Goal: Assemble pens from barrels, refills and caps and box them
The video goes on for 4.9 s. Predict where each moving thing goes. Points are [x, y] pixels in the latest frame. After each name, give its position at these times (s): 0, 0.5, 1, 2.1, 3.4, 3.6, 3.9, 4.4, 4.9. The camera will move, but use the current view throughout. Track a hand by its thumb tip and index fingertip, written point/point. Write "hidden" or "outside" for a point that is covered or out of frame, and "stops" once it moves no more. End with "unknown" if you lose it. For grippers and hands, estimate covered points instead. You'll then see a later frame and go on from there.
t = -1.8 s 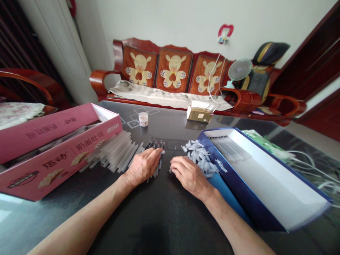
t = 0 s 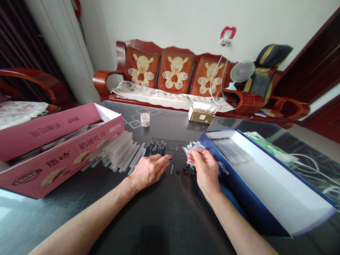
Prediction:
translucent pen barrel: hidden hidden [169, 162] [169, 165] [170, 159] [170, 158] [162, 151] [163, 152] [164, 153]
left hand: [167, 164]/[171, 156] [166, 162]/[169, 154] [168, 165]/[170, 158] [169, 168]/[169, 166] [169, 170]/[169, 167] [169, 165]/[168, 159] [165, 153]/[165, 157] [165, 156]/[168, 153] [166, 157]/[169, 155]
right hand: [193, 151]/[195, 150] [179, 170]/[179, 170] [175, 164]/[176, 162] [173, 166]/[173, 165] [171, 166]/[172, 172] [177, 159]/[174, 165] [167, 166]/[162, 174] [190, 163]/[185, 158] [193, 163]/[190, 160]

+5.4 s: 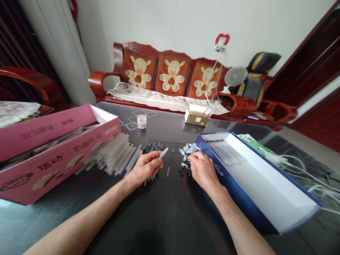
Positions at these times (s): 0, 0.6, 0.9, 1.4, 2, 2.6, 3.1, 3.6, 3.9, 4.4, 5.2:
translucent pen barrel: [161, 155] [169, 165] [169, 166] [169, 166] [171, 164] [226, 140] [219, 152] hidden hidden hidden hidden
translucent pen barrel: hidden hidden hidden hidden hidden hidden hidden [137, 165] [134, 173] [136, 163] [139, 146]
translucent pen cap: [189, 158] [178, 159] [176, 161] [173, 163] [179, 160] hidden hidden hidden hidden hidden hidden
left hand: [164, 160]/[167, 157] [169, 169]/[174, 164] [169, 169]/[171, 174] [166, 168]/[162, 177] [167, 168]/[168, 168] [161, 162]/[166, 158] [145, 148]/[148, 143] [136, 146]/[138, 145] [140, 158]/[139, 159] [135, 159]/[136, 158] [137, 150]/[140, 144]
right hand: [192, 161]/[186, 160] [181, 157]/[178, 153] [177, 160]/[175, 156] [175, 161]/[174, 159] [173, 164]/[171, 161] [233, 139]/[236, 138] [227, 152]/[227, 152] [210, 145]/[205, 144] [173, 168]/[166, 165] [171, 169]/[166, 169] [171, 168]/[169, 165]

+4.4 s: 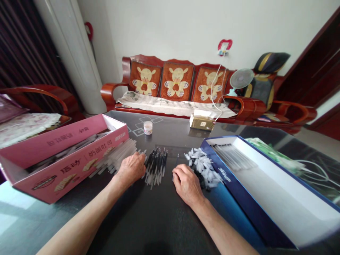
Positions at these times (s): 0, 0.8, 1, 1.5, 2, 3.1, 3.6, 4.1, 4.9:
translucent pen barrel: [143, 167] [145, 152] [144, 156] [155, 156] [161, 151] [165, 158] [168, 163] [172, 164] hidden
black ink refill: [176, 163] [174, 163] [172, 164] [176, 166] [178, 154] [179, 157] [178, 161] [178, 163] hidden
left hand: [142, 164]/[142, 163] [144, 156]/[146, 150] [146, 152]/[150, 150] [155, 156]/[155, 150] [155, 158]/[159, 153] [160, 162]/[163, 154] [162, 167]/[169, 160] [164, 169]/[172, 161] [163, 169]/[172, 160]
right hand: [176, 174]/[172, 174] [176, 173]/[174, 170] [178, 172]/[174, 170] [182, 171]/[176, 169] [182, 164]/[181, 160] [191, 157]/[189, 156] [186, 158]/[185, 156] [184, 159]/[182, 160] [177, 169]/[170, 163]

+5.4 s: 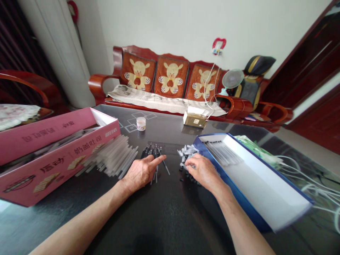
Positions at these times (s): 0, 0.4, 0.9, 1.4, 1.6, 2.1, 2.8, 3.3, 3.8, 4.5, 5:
translucent pen barrel: hidden hidden [163, 160] [165, 162] [165, 162] [165, 163] [166, 167] [166, 168] [164, 162] [152, 156] [160, 155]
left hand: [155, 165]/[164, 156] [156, 165]/[165, 156] [158, 165]/[164, 156] [160, 166]/[165, 158] [160, 167]/[166, 158] [160, 167]/[165, 160] [163, 171]/[164, 168] [162, 171]/[165, 167] [161, 166]/[166, 158] [155, 156]/[158, 149] [160, 158]/[162, 161]
right hand: [190, 166]/[186, 166] [184, 165]/[180, 164] [174, 160]/[172, 158] [171, 161]/[171, 157] [170, 162]/[170, 158] [168, 163]/[168, 159] [169, 163]/[171, 174] [170, 164]/[170, 174] [172, 161]/[170, 167] [156, 173]/[151, 182] [181, 167]/[177, 167]

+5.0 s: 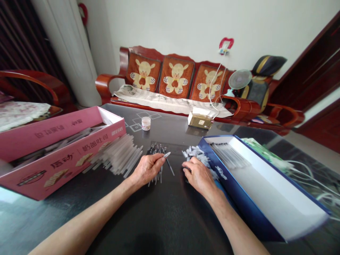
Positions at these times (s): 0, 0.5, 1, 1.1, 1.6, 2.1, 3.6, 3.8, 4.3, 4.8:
translucent pen barrel: [165, 156] [169, 162] [167, 160] [167, 159] [166, 159] [166, 158] [168, 166] [168, 165] [175, 157] hidden
translucent pen cap: hidden hidden hidden hidden hidden [180, 151] [172, 166] [171, 165] [184, 159] hidden
left hand: [165, 159]/[167, 162] [167, 165]/[171, 167] [165, 163]/[169, 163] [165, 163]/[168, 163] [164, 162]/[167, 163] [163, 162]/[167, 162] [165, 168]/[162, 171] [165, 167]/[161, 170] [164, 164]/[170, 152] [152, 154]/[156, 145]
right hand: [186, 169]/[182, 168] [181, 162]/[179, 160] [196, 160]/[191, 159] [202, 157]/[198, 156] [184, 151]/[186, 153] [181, 152]/[180, 151] [174, 164]/[172, 163] [173, 163]/[172, 163] [184, 159]/[181, 161] unknown

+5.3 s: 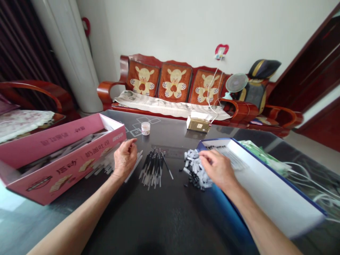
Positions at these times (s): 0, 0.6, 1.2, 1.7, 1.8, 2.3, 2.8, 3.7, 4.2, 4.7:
translucent pen barrel: [133, 169] [139, 153] [141, 148] [155, 156] [156, 153] [160, 156] [164, 160] hidden hidden hidden
black ink refill: [167, 166] [165, 163] [171, 159] [174, 156] [179, 155] [175, 155] [174, 157] hidden hidden hidden
left hand: [134, 145]/[136, 141] [142, 162]/[137, 165] [142, 152]/[142, 144] [151, 155]/[150, 153] [152, 156]/[150, 157] [148, 161]/[157, 153] [154, 164]/[162, 157] [157, 168]/[169, 158] [156, 167]/[165, 158] [160, 167]/[166, 159]
right hand: [202, 156]/[198, 156] [170, 170]/[170, 172] [174, 165]/[172, 162] [176, 161]/[173, 157] [180, 160]/[176, 156] [192, 152]/[190, 149] [183, 154]/[183, 152] [169, 162]/[166, 159] [192, 157]/[189, 156] [180, 166]/[177, 165]

